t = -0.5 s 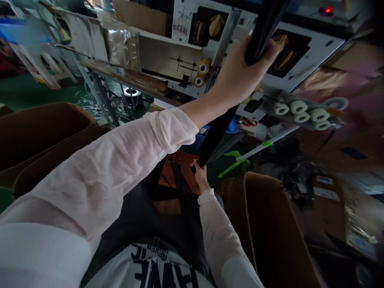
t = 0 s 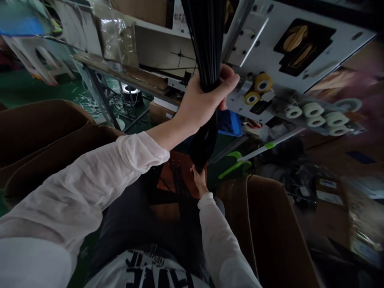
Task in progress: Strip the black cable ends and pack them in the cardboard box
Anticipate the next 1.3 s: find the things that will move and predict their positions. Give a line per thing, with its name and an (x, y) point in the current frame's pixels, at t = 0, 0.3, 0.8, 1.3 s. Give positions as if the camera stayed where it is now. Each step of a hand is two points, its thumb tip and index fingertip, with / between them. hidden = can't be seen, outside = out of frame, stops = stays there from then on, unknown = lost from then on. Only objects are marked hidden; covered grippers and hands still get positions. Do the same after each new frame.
thick bundle of black cables: (208, 120) (185, 109) (120, 141) (144, 216)
left hand: (241, 77)/(234, 81) (215, 88)/(210, 92) (108, 95)/(102, 103) (78, 205)/(85, 202)

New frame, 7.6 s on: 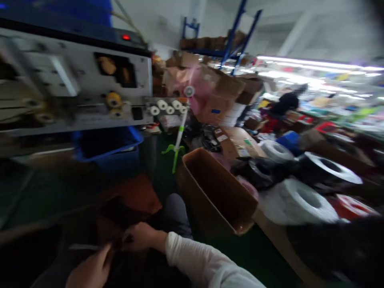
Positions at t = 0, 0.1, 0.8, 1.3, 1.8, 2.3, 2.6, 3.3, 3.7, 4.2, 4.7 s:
thick bundle of black cables: (115, 258) (124, 258) (121, 263) (118, 270) (121, 271) (126, 266) (121, 269) (109, 278) (118, 273) (119, 271) (116, 270)
white tie string: (84, 247) (104, 234) (128, 221) (127, 231) (135, 225) (138, 227) (138, 228) (107, 232) (121, 236) (123, 238) (124, 238)
left hand: (112, 248)/(115, 243) (112, 250)/(121, 245) (117, 245)/(119, 226) (109, 250)/(105, 238) (124, 243)/(126, 241) (122, 242)/(124, 243) (120, 245)/(122, 242) (103, 244)/(109, 242) (116, 249)/(119, 241) (120, 241)/(122, 242) (113, 240)/(116, 240)
right hand: (119, 254)/(122, 245) (120, 251)/(121, 244) (121, 249)/(120, 249) (119, 241)/(124, 241) (123, 239)/(130, 239) (122, 240)/(129, 239) (122, 244)/(129, 242) (112, 245)/(116, 237) (119, 241)/(122, 240) (124, 235)/(119, 239) (122, 237)/(126, 239)

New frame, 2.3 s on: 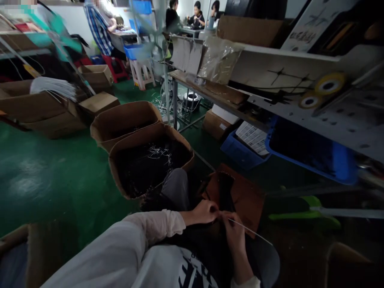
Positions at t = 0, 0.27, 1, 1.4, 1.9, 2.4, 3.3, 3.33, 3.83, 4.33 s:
thick bundle of black cables: (210, 226) (208, 223) (205, 218) (208, 223) (207, 222) (207, 219) (207, 202) (207, 199) (162, 162) hidden
thin bundle of black cables: hidden hidden hidden hidden hidden hidden (221, 206) (221, 206) (221, 206) (232, 231)
white tie string: (237, 223) (238, 225) (222, 196) (224, 210) (222, 211) (223, 212) (221, 196) (220, 191) (175, 146) hidden
left hand: (220, 212)/(218, 213) (219, 212)/(220, 212) (218, 201)/(219, 203) (217, 211)/(221, 210) (220, 210)/(220, 212) (217, 203)/(218, 205) (190, 220)/(191, 214) (185, 217)/(187, 211) (151, 177)/(148, 172) (193, 189)/(192, 193)
right hand: (223, 213)/(223, 217) (222, 214)/(222, 219) (218, 206)/(222, 205) (222, 211)/(222, 211) (225, 211)/(220, 208) (225, 211)/(224, 215) (228, 181)/(228, 181) (227, 177)/(228, 178) (214, 141)/(215, 137) (246, 230)/(248, 232)

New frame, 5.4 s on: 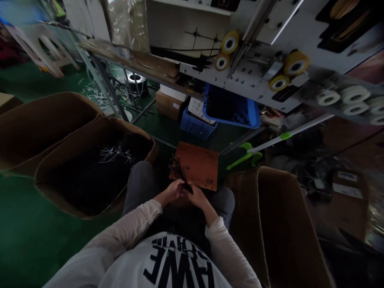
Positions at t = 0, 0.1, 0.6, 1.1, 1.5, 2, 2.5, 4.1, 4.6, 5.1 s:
thin bundle of black cables: (187, 188) (185, 188) (221, 139) (319, 122) (233, 116) (171, 121) (164, 211) (142, 188) (121, 194) (169, 193)
handful of cut black cables: (180, 58) (180, 58) (180, 58) (180, 58) (180, 58) (180, 58) (180, 58) hidden hidden (216, 203)
left hand: (186, 179)/(189, 183) (185, 175)/(189, 178) (248, 79)/(245, 104) unknown
right hand: (185, 191)/(185, 184) (183, 191)/(181, 185) (202, 178)/(202, 179) (211, 156)/(206, 161) (204, 160)/(200, 164) (203, 161)/(200, 166) (204, 183)/(203, 189) unknown

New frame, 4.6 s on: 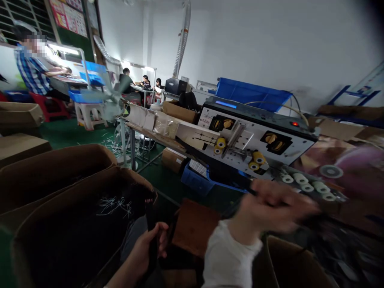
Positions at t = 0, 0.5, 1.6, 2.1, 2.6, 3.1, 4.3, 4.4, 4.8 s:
thin bundle of black cables: (153, 248) (189, 249) (198, 273) (198, 272) (202, 279) (178, 255) (140, 271) (141, 265) (129, 269)
single black cable: hidden hidden hidden hidden hidden hidden hidden (150, 257) (152, 229)
left hand: (161, 224)/(167, 229) (195, 231)/(200, 235) (205, 256)/(209, 255) (205, 257)/(209, 258) (207, 276)/(214, 286) (186, 260)/(194, 277) (151, 258)/(155, 271) (149, 255)/(156, 266) (139, 254)/(146, 257)

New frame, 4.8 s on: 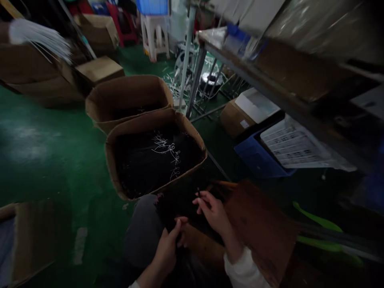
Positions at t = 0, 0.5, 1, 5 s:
thin bundle of black cables: (169, 224) outside (200, 284) outside
single black cable: (200, 200) outside hidden hidden
left hand: (181, 219)/(186, 221) outside/(215, 283) (227, 286)/outside unknown
right hand: (198, 200)/(194, 193) outside outside/(195, 281) unknown

